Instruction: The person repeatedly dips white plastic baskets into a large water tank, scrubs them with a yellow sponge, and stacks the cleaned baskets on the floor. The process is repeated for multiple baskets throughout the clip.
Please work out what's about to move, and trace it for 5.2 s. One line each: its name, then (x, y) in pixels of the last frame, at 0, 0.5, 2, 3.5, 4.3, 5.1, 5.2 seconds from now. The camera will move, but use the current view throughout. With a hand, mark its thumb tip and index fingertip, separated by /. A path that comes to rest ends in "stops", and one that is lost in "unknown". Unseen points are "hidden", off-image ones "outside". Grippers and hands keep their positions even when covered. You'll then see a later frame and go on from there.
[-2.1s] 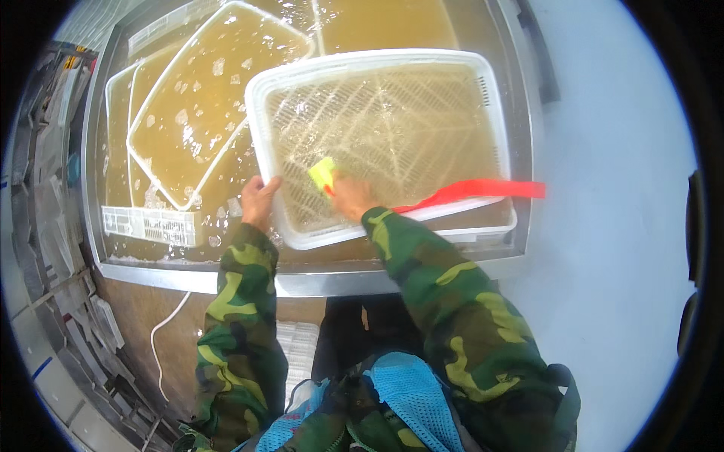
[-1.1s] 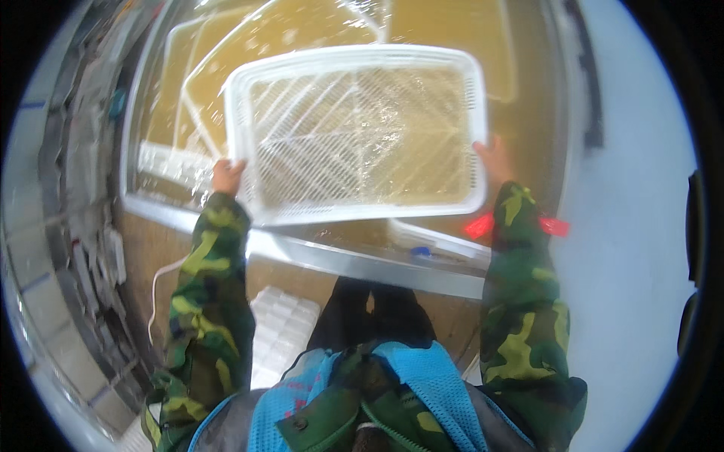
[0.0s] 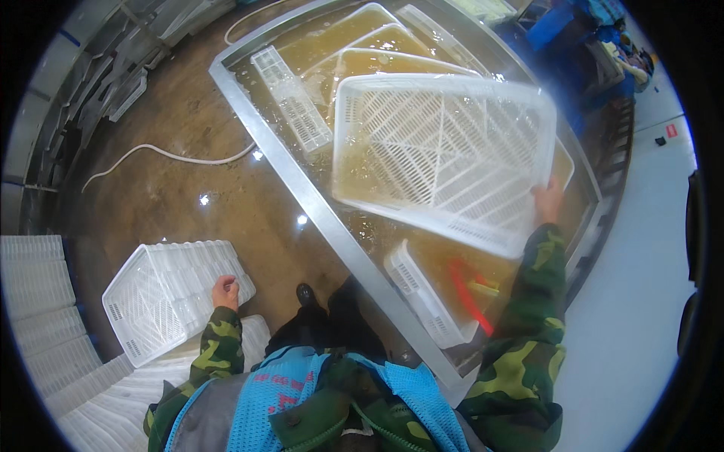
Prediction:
white slotted plastic basket: (443, 158) (137, 89) (124, 276) (122, 295) stops
white slotted plastic basket: (396, 70) (396, 70) (396, 70) (396, 70) (388, 64) (423, 107) (422, 112)
left hand: (233, 283)/(232, 278) (229, 300)/(228, 296) (265, 381)/(267, 380) (236, 342)/(238, 342) (230, 312)/(231, 321) (217, 251)/(219, 253) (215, 253)/(217, 255)
right hand: (536, 189)/(540, 177) (581, 31)/(588, 4) (159, 241)/(160, 234) (196, 216)/(207, 206) (314, 91)/(319, 92) (432, 163)/(437, 153) (418, 170)/(425, 154)

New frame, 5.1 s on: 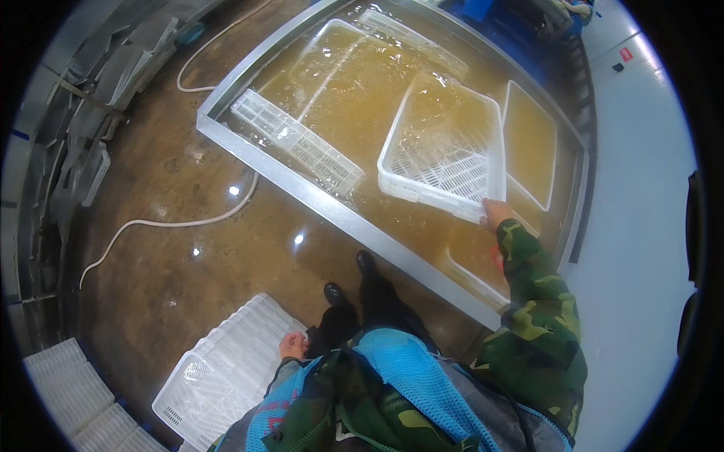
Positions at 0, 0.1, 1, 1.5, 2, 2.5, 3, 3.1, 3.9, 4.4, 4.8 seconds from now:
white slotted plastic basket: (446, 147) (446, 152) (476, 131) (455, 134) (493, 123) (490, 39) (267, 178) (288, 153) (293, 264) (302, 243) (305, 224)
left hand: (299, 334)/(300, 334) (297, 336)/(298, 336) (324, 345)/(323, 344) (324, 353)/(323, 354) (327, 328)/(327, 328) (322, 309)/(322, 308) (288, 340)/(290, 340) (288, 338)/(290, 338) (296, 300)/(299, 295) (301, 286)/(305, 281) (336, 293)/(337, 288)
right hand: (481, 215)/(483, 205) (469, 221)/(471, 205) (449, 186)/(451, 178) (425, 192)/(426, 183) (501, 118)/(503, 113) (591, 94)/(583, 79) (361, 178)/(355, 170) (372, 147)/(366, 136) (321, 293)/(317, 288) (393, 276)/(408, 262) (376, 273)/(379, 271)

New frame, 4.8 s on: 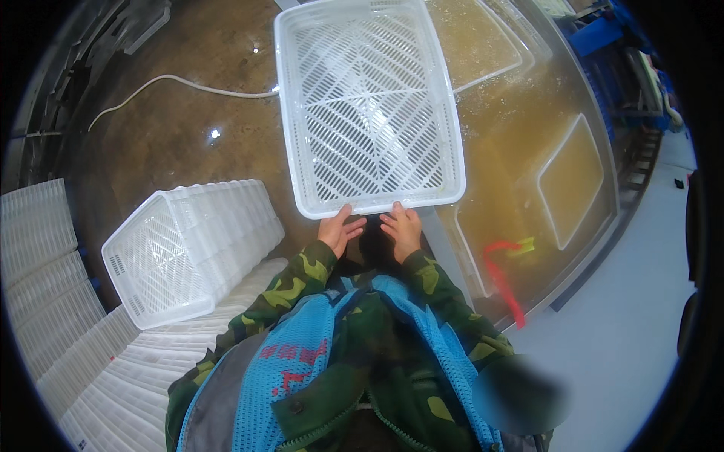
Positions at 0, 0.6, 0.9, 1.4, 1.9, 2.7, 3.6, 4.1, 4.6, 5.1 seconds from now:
white slotted plastic basket: (366, 104) (361, 126) (378, 121) (401, 93) (433, 94) (414, 110) (396, 78) (406, 70) (403, 72) (404, 65)
yellow scrub brush with red ribbon: (521, 246) (521, 246) (521, 246) (521, 246) (516, 245) (491, 183) (443, 186) (464, 182) (461, 175) (467, 164)
left hand: (348, 205)/(349, 203) (298, 161)/(292, 152) (330, 116)/(329, 114) (372, 115)/(346, 80) (372, 113)/(355, 74) (379, 132)/(352, 89) (387, 149)/(350, 94) (379, 158)/(347, 101) (385, 178)/(350, 113) (383, 164)/(347, 99)
right hand: (397, 205)/(399, 208) (460, 185)/(452, 185) (458, 191)/(450, 198) (454, 201)/(446, 200) (496, 246)/(503, 257) (480, 194)/(487, 181) (424, 200)/(451, 209) (445, 186)/(463, 199) (440, 182)/(454, 191) (463, 184)/(468, 165)

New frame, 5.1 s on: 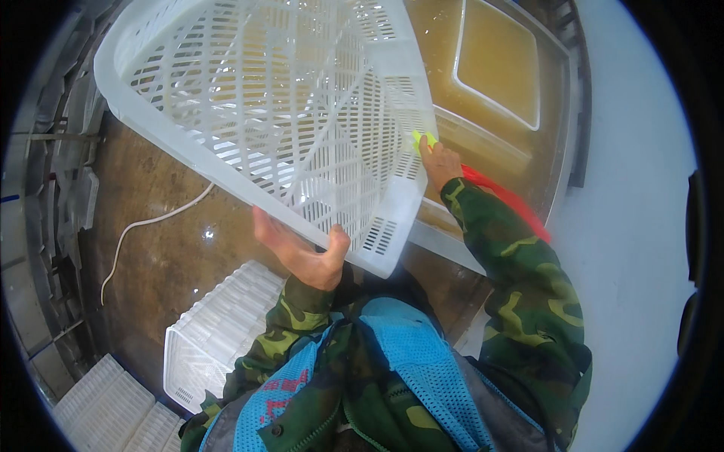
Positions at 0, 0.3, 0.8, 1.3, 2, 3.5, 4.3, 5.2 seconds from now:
white slotted plastic basket: (288, 119) (289, 111) (299, 92) (285, 89) (361, 47) (114, 85) (201, 381) (213, 354)
yellow scrub brush with red ribbon: (423, 144) (399, 147) (391, 159) (413, 170) (449, 185) hidden hidden (476, 82)
left hand: (336, 231)/(260, 199) (351, 226)/(280, 194) (331, 225)/(274, 190) (324, 230)/(258, 203) (363, 74)/(321, 38) (177, 131)/(88, 175) (257, 339)/(252, 363) (270, 248)/(240, 249)
right hand: (431, 159)/(425, 138) (401, 168)/(409, 147) (391, 162)/(399, 141) (410, 167)/(400, 160) (448, 175)/(452, 175) (289, 121)/(273, 132) (197, 299)/(194, 288) (297, 70)/(300, 70)

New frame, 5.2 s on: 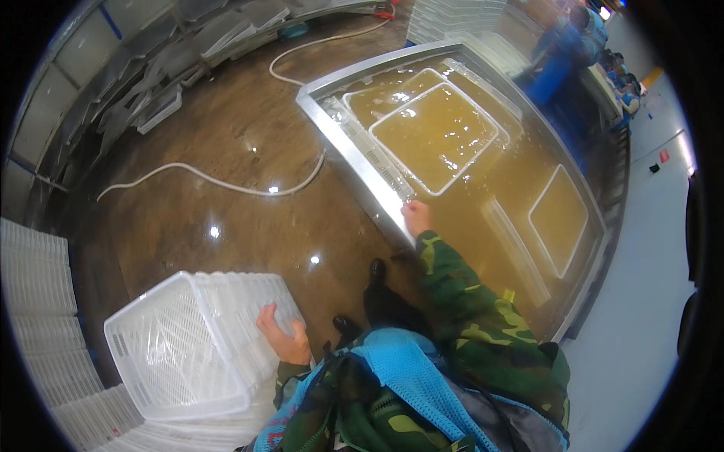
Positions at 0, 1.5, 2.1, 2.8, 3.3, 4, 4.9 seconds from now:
white slotted plastic basket: (436, 136) (463, 161) (488, 191) (464, 172) (474, 191) (485, 194) (540, 209)
left hand: (293, 325)/(272, 308) (378, 223)/(378, 202) (427, 241)/(427, 236) (398, 265)/(399, 257) (377, 287)/(376, 281) (370, 261)/(368, 256) (372, 283)/(372, 277)
right hand: (399, 209)/(400, 210) (482, 213)/(486, 209) (510, 247)/(519, 246) (455, 226)/(454, 232) (480, 245)/(479, 249) (513, 229)/(513, 227) (613, 228)/(621, 215)

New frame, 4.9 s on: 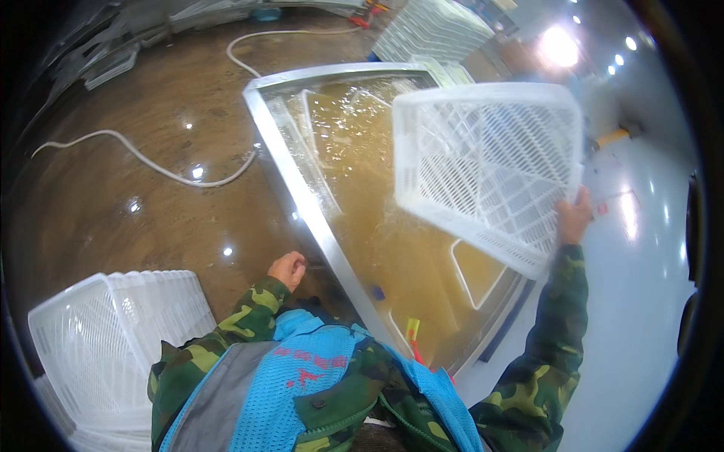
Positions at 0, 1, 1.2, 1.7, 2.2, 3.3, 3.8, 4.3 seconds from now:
white slotted plastic basket: (489, 175) (336, 90) (365, 146) (357, 198) (353, 202) (349, 209) (353, 213) (350, 220)
yellow scrub brush with red ribbon: (412, 330) (412, 330) (412, 330) (412, 330) (412, 331) (348, 231) (371, 225) (394, 209)
left hand: (300, 268)/(299, 261) (259, 250)/(254, 243) (300, 233)/(294, 233) (305, 242)/(305, 231) (298, 262)/(298, 244) (302, 270)/(299, 248) (292, 261)/(294, 240) (272, 251)/(279, 234)
right hand: (562, 199)/(570, 187) (380, 125)/(402, 112) (403, 203)/(414, 200) (390, 279)/(388, 283) (408, 327)/(413, 327) (355, 221)/(366, 218) (364, 222)/(377, 218) (382, 208)/(399, 198)

